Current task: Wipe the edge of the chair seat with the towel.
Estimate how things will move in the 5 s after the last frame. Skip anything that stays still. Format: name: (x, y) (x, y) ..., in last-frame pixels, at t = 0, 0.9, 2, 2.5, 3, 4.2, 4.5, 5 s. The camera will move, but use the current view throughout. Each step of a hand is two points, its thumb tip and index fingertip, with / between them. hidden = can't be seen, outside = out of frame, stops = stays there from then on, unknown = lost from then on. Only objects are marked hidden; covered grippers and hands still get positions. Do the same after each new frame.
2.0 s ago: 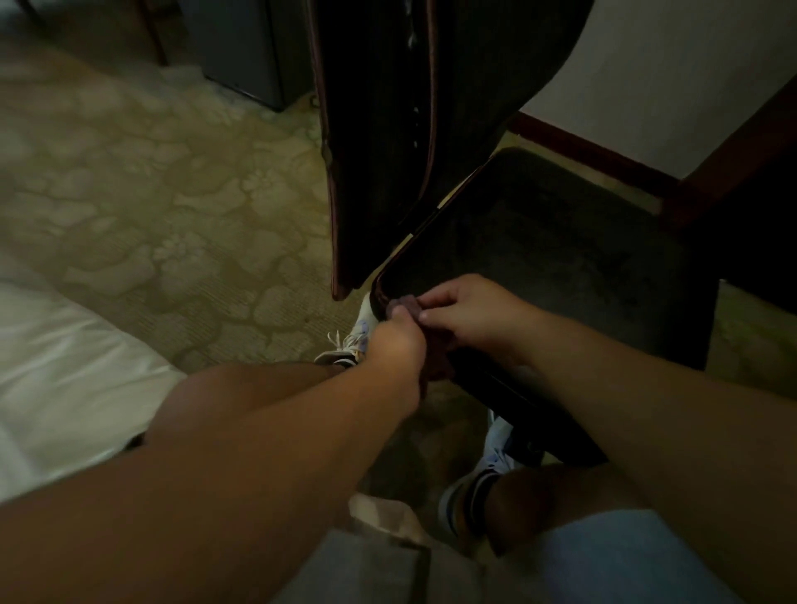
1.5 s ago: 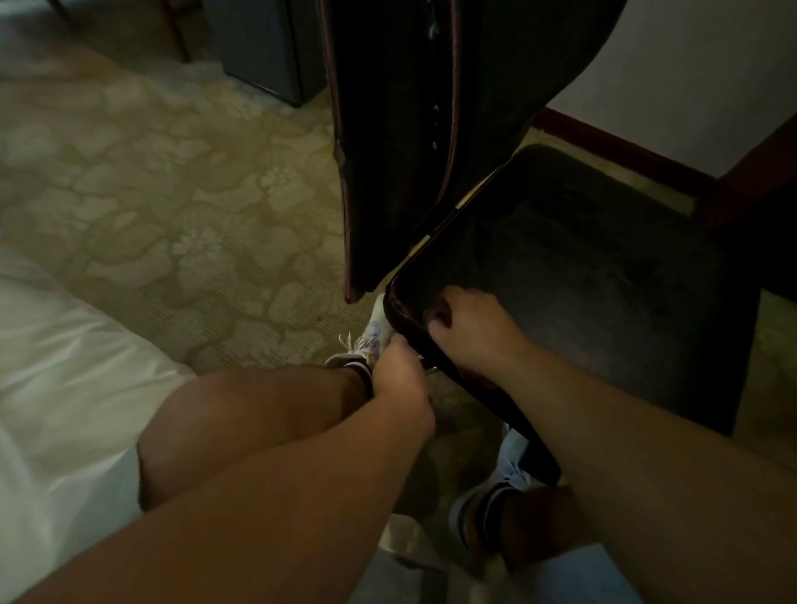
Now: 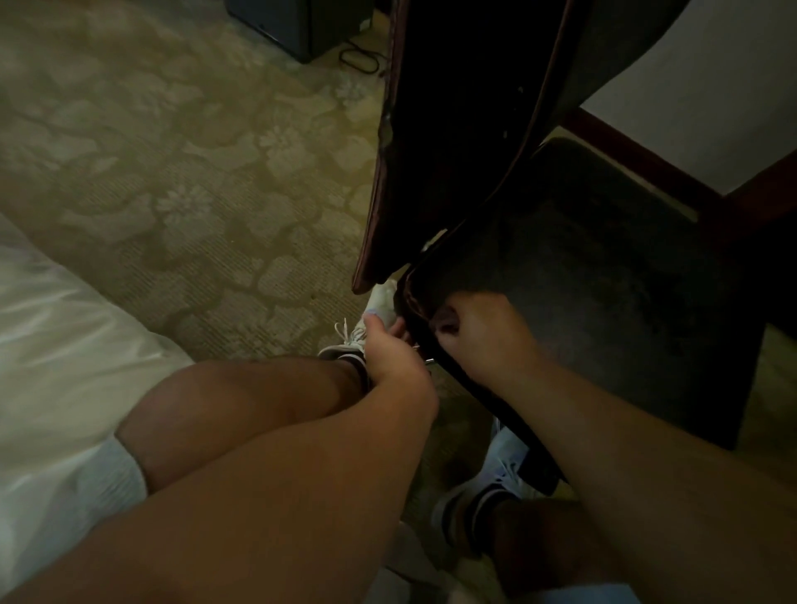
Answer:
black leather swivel chair: (536, 237) (544, 256) (540, 258) (542, 259) (538, 259) (542, 245) stops
small purple towel: (443, 323) (430, 339) (424, 332) (417, 322) (423, 309) (438, 312) (431, 326) (411, 326)
left hand: (371, 313)/(412, 312) (399, 334)/(420, 334) (387, 327)/(422, 331) (379, 320)/(421, 335) (378, 319)/(420, 338) (388, 328)/(417, 338) (390, 322)/(412, 330) (389, 323)/(434, 337)
right hand: (435, 324)/(443, 319) (421, 336)/(432, 330) (417, 328)/(425, 328) (412, 312)/(421, 315) (417, 301)/(420, 315) (433, 308)/(436, 322) (419, 320)/(424, 323) (413, 311)/(416, 305)

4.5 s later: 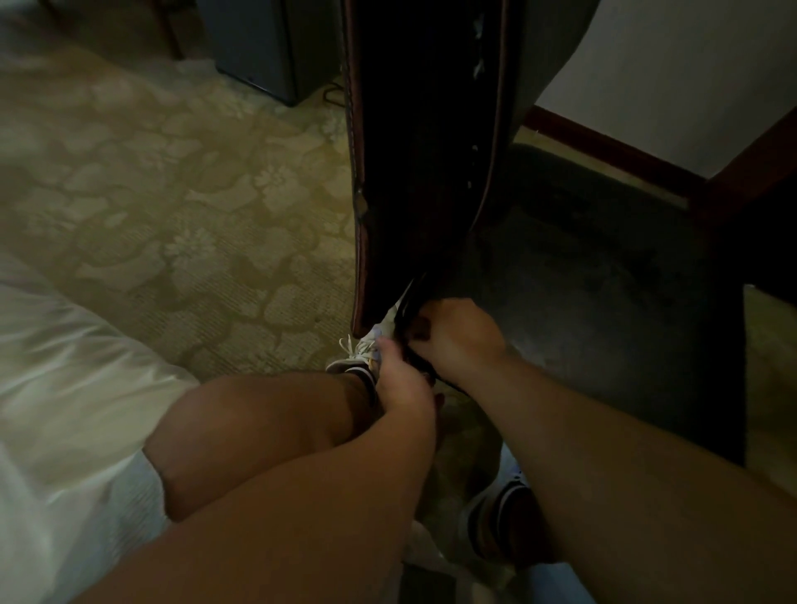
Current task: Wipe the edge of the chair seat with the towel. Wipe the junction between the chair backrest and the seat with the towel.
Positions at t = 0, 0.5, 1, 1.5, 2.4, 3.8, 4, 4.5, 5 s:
black leather swivel chair: (513, 243) (511, 245) (511, 253) (523, 263) (568, 251) (675, 244) (675, 248) (692, 256) (690, 253)
small purple towel: (420, 329) (401, 330) (526, 371) (687, 461) (682, 416) (713, 419) (708, 418) (717, 414) (744, 410)
left hand: (380, 328)/(404, 335) (380, 329)/(424, 339) (397, 335)/(413, 340) (514, 380)/(447, 367) (601, 418)/(607, 364) (534, 346)/(524, 308) (564, 357)/(554, 318) (597, 331)/(580, 306) (694, 401)/(711, 361)
right hand: (407, 323)/(413, 327) (401, 316)/(404, 311) (514, 381)/(517, 369) (671, 428)/(685, 421) (666, 395)/(672, 380) (709, 380)/(706, 364) (703, 382)/(701, 364) (715, 372)/(714, 358) (779, 368)/(771, 369)

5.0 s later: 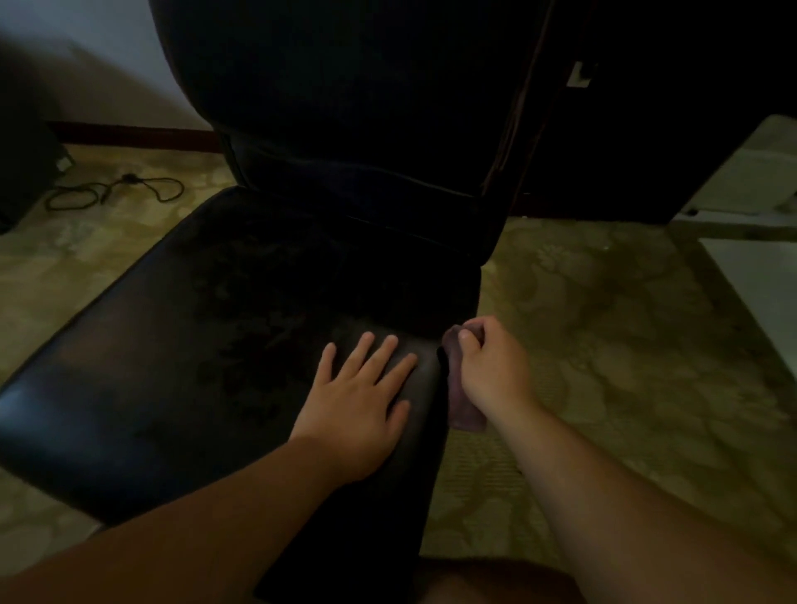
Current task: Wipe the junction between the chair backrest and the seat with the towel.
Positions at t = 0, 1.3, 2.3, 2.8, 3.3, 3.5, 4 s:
black leather swivel chair: (336, 255) (372, 290) (353, 273) (348, 271) (342, 267) stops
small purple towel: (458, 376) (505, 391) (498, 381) (495, 353) (492, 337) (488, 332) (485, 322)
left hand: (408, 396)/(413, 345) (405, 447)/(416, 390) (408, 436)/(411, 385) (412, 427)/(413, 377) (416, 419)/(414, 369) (416, 419)/(413, 369) (418, 412)/(414, 363)
right hand: (465, 323)/(460, 326) (505, 353)/(509, 367) (489, 313)/(485, 337) (487, 324)/(489, 323) (489, 303)/(488, 314) (479, 302)/(480, 316) (471, 297)/(474, 305)

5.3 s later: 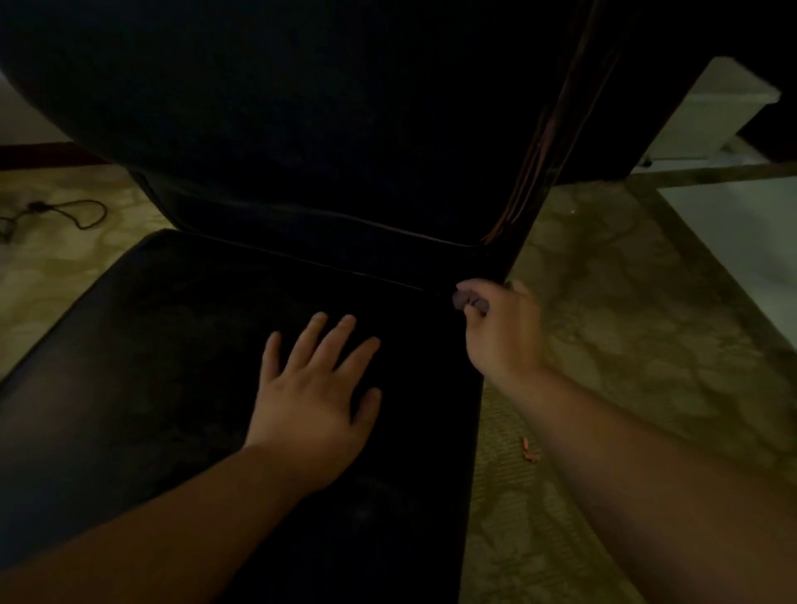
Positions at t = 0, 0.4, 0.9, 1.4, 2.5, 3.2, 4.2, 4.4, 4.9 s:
black leather swivel chair: (305, 293) (308, 288) (295, 279) (287, 281) (292, 279) stops
small purple towel: (470, 301) (467, 301) (441, 281) (432, 282) (420, 279) (415, 280) (411, 279) stops
left hand: (379, 389)/(377, 342) (365, 394)/(362, 347) (360, 389)/(354, 347) stops
right hand: (470, 304)/(459, 288) (468, 294)/(468, 286) (436, 274)/(436, 277) (431, 284)/(424, 278) (430, 290)/(420, 285) (425, 290)/(416, 286) (422, 294)/(409, 282) (423, 300)/(407, 286) (424, 301)/(406, 283)

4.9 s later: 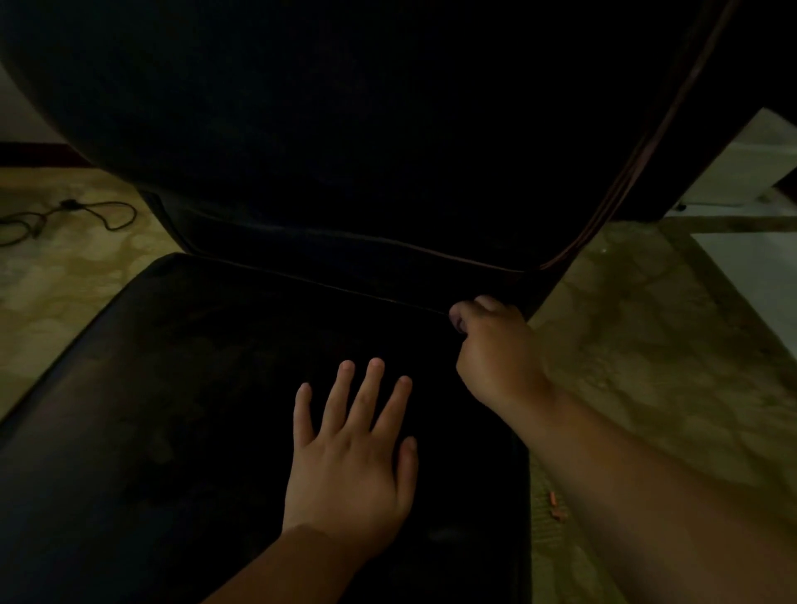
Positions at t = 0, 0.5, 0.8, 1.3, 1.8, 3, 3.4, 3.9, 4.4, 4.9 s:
small purple towel: (458, 320) (460, 318) (450, 312) (456, 315) (451, 312) (446, 312) (434, 307) (431, 310) stops
right hand: (475, 345)/(455, 324) (471, 317)/(468, 316) (450, 312)/(450, 318) (452, 316)/(441, 315) (450, 310)/(442, 307) (443, 314)/(434, 310) (435, 310)/(440, 306) (434, 315)/(437, 309) (438, 311)/(431, 303) (433, 310)/(422, 302)

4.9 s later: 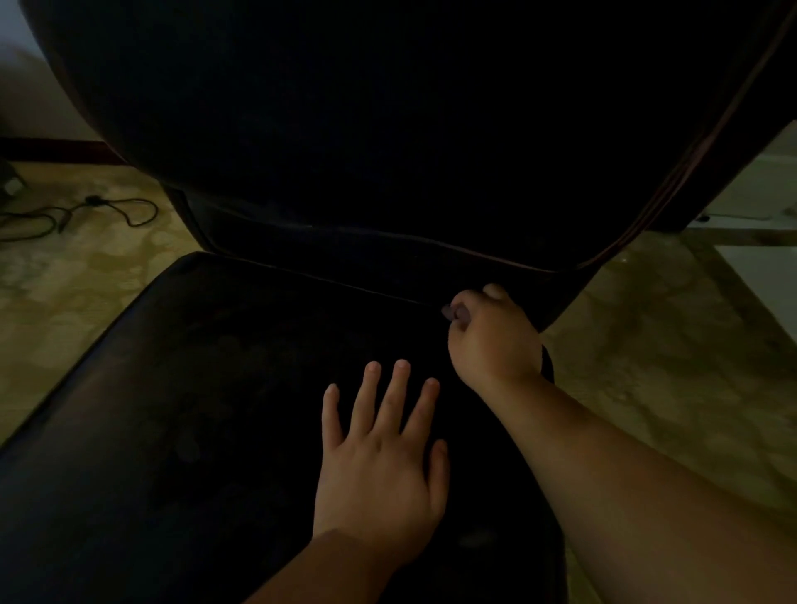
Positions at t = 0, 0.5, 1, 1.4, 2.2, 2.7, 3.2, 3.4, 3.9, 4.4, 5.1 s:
black leather swivel chair: (365, 314) (364, 313) (367, 315) (362, 312) (345, 304) (341, 305) (334, 311) (328, 310) stops
small purple towel: (456, 314) (452, 310) (478, 316) (456, 312) (444, 307) (437, 314) (425, 316) (418, 309) (411, 312) (407, 310) (396, 309)
left hand: (436, 445)/(424, 390) (436, 443)/(424, 390) (438, 450)/(426, 396) (438, 446)/(426, 393) (389, 384)/(389, 322) (389, 392)/(386, 329) (378, 423)/(369, 371) stops
right hand: (462, 315)/(451, 307) (459, 316)/(452, 302) (480, 329)/(479, 305) (466, 315)/(460, 305) (451, 299)/(442, 296) (439, 308)/(434, 311) (427, 307)/(416, 309) (421, 301)/(413, 302) (413, 307)/(406, 300) (410, 315)/(398, 303) (395, 305)/(388, 304)

